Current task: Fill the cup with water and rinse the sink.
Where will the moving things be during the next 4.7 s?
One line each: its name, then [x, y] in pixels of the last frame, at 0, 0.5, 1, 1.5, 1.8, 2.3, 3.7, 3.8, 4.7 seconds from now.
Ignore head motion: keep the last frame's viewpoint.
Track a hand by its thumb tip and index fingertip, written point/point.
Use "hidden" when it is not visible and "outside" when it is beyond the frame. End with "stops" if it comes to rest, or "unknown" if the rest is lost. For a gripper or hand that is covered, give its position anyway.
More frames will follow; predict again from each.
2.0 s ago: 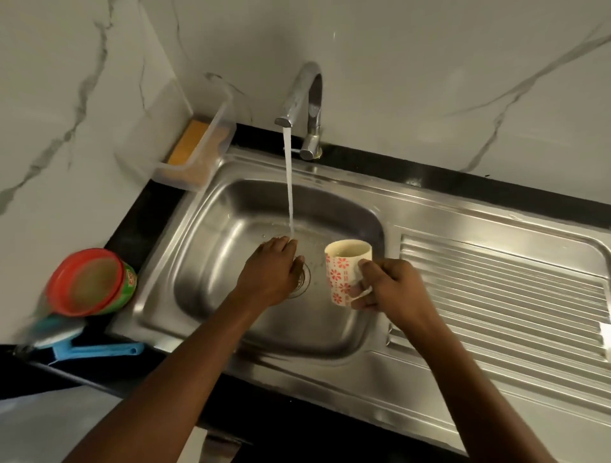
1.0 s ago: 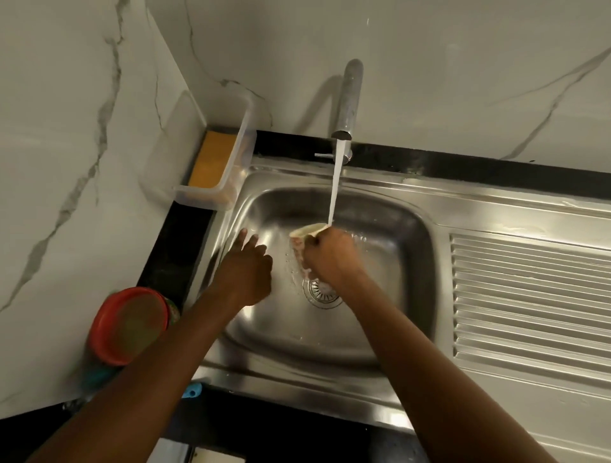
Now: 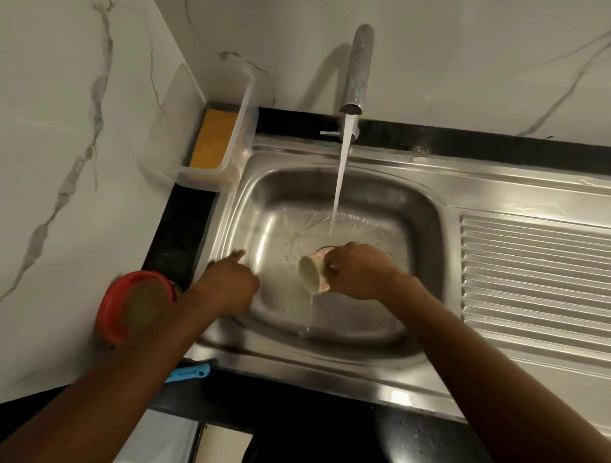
cream mug with red flowers: [318, 270] [344, 209] [343, 196] [340, 189] [340, 187] [320, 214] [394, 281] [386, 276] [376, 261]
left hand: [237, 294]/[238, 292] [268, 295]/[262, 302] [278, 284]/[275, 287] [275, 284]/[274, 286] [272, 286]/[273, 285] [239, 296]/[245, 293] [428, 356]/[414, 341] [406, 350]/[391, 339] [343, 307]/[346, 297]
right hand: [326, 270]/[331, 272] [358, 213]/[350, 219] [358, 205]/[346, 212] [356, 199]/[344, 205] [357, 199]/[344, 204] [331, 218]/[326, 228] [400, 274]/[417, 270] [397, 268]/[409, 279] [393, 265]/[382, 264]

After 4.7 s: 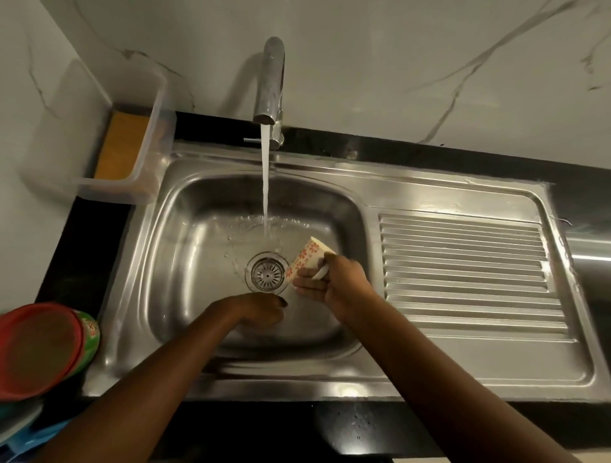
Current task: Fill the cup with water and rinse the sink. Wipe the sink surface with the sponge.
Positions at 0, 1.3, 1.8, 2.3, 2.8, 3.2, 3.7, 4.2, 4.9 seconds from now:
cream mug with red flowers: [307, 263] [301, 270] [298, 280] [279, 240] [291, 226] [295, 221] [205, 226] [95, 233] [79, 231]
chrome tap lever: [252, 140] [252, 140] [252, 140] [252, 140] [264, 136] hidden hidden hidden hidden
left hand: [282, 311]/[285, 300] [221, 226]/[231, 224] [231, 167]/[228, 146] [244, 153]/[237, 142] [257, 154]/[260, 128] [257, 172]/[258, 148] [127, 274]/[137, 251] [23, 287]/[32, 258] [11, 265]/outside
right hand: [322, 265]/[313, 265] [298, 253]/[298, 268] [296, 291]/[302, 282] [287, 249]/[284, 261] [303, 240]/[293, 258] [316, 236]/[306, 256] [221, 249]/[221, 275] [80, 256]/[93, 280] [66, 239]/[88, 249]

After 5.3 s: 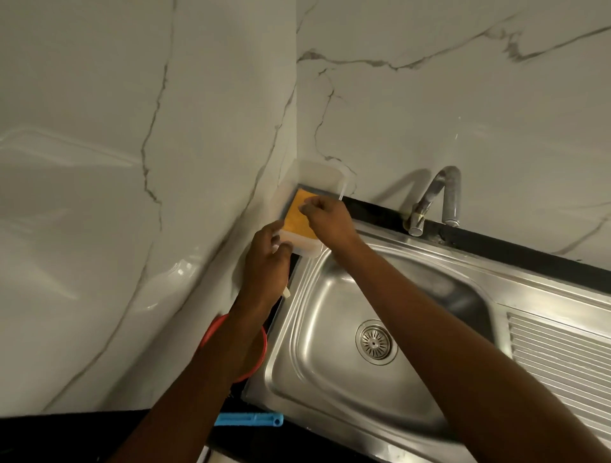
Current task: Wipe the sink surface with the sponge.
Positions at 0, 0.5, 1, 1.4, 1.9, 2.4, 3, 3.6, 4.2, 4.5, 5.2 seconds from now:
orange sponge cloth: [300, 214] [304, 212] [300, 201] [358, 209] [359, 232] [397, 247] [503, 261] [440, 235] [536, 279] [450, 261] [546, 286]
left hand: [282, 242]/[281, 220] [287, 229]/[286, 212] [289, 227]/[291, 208] [314, 239]/[321, 224] [340, 270]/[348, 254] [360, 270]/[369, 255] [388, 282]/[398, 267] [406, 291]/[417, 276] [435, 301]/[453, 287] [433, 306]/[450, 293] [493, 330]/[512, 320]
right hand: [304, 206]/[305, 218] [293, 199]/[301, 208] [297, 184]/[307, 186] [374, 200]/[378, 187] [358, 246]/[371, 214] [404, 270]/[396, 238] [517, 255]/[511, 256] [447, 260]/[445, 226] [520, 295]/[538, 276] [444, 289]/[449, 257] [550, 311]/[549, 283]

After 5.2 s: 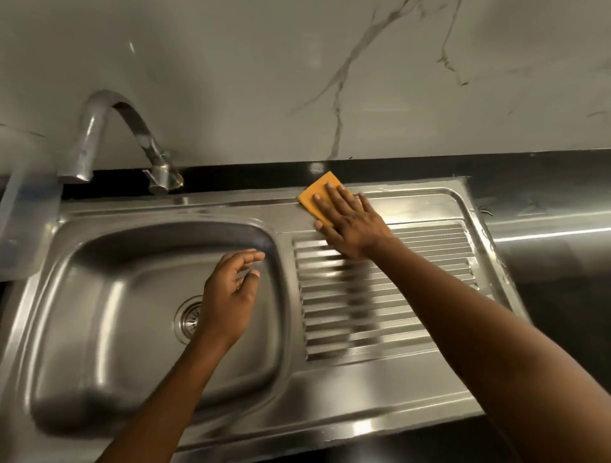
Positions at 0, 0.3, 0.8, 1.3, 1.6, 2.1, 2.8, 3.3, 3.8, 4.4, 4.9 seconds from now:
orange sponge cloth: [322, 196] [383, 188] [450, 194] [465, 237] [484, 235] [465, 208] [485, 263] [504, 338] [399, 370] [274, 395] [489, 298]
left hand: [252, 272]/[263, 254] [298, 271]/[309, 256] [321, 272]/[335, 258] [351, 277]/[364, 263] [355, 275]/[367, 261] [355, 275]/[367, 262] [371, 292]/[384, 278] [379, 317]/[393, 304] [323, 347]/[343, 336] [273, 357]/[292, 345] [299, 336]/[317, 323]
right hand: [320, 223]/[319, 193] [379, 210]/[382, 183] [435, 210]/[447, 190] [470, 250]/[470, 248] [507, 215]/[492, 220] [470, 212]/[467, 187] [491, 280]/[487, 251] [513, 358]/[508, 324] [398, 386]/[416, 348] [281, 394]/[273, 380] [495, 310]/[500, 289]

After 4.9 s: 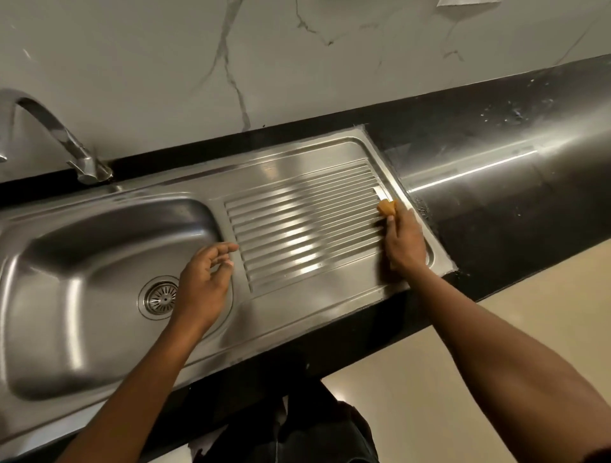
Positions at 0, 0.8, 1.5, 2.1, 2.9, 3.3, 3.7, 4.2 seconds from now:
orange sponge cloth: [388, 209] [231, 262] [341, 182] [245, 205] [295, 160] [202, 197] [213, 246] [179, 346]
left hand: [229, 260]/[239, 244] [221, 245]/[229, 226] [224, 243]/[230, 222] [207, 241]/[205, 219] [209, 240]/[209, 221] [167, 270]/[165, 249] [138, 300]/[138, 281] [83, 317]/[88, 296]
right hand: [391, 216]/[395, 201] [238, 265]/[229, 257] [337, 193]/[343, 178] [256, 201]/[245, 203] [287, 170]/[294, 155] [207, 216]/[197, 197] [217, 257]/[217, 258] [184, 343]/[179, 337]

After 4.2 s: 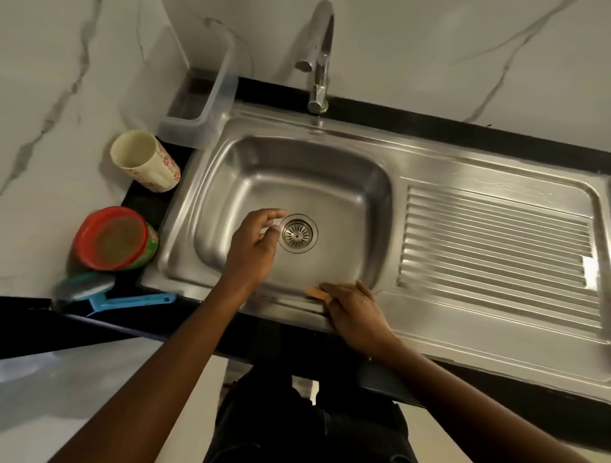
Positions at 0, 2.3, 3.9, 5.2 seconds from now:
orange sponge cloth: [319, 294] [212, 195] [266, 281] [325, 169]
left hand: [274, 229]/[285, 214] [180, 207]/[189, 192] [224, 218]/[237, 202] [262, 230]/[272, 215]
right hand: [327, 295]/[318, 285] [197, 207]/[211, 195] [262, 280]/[264, 287] [341, 182]/[323, 175]

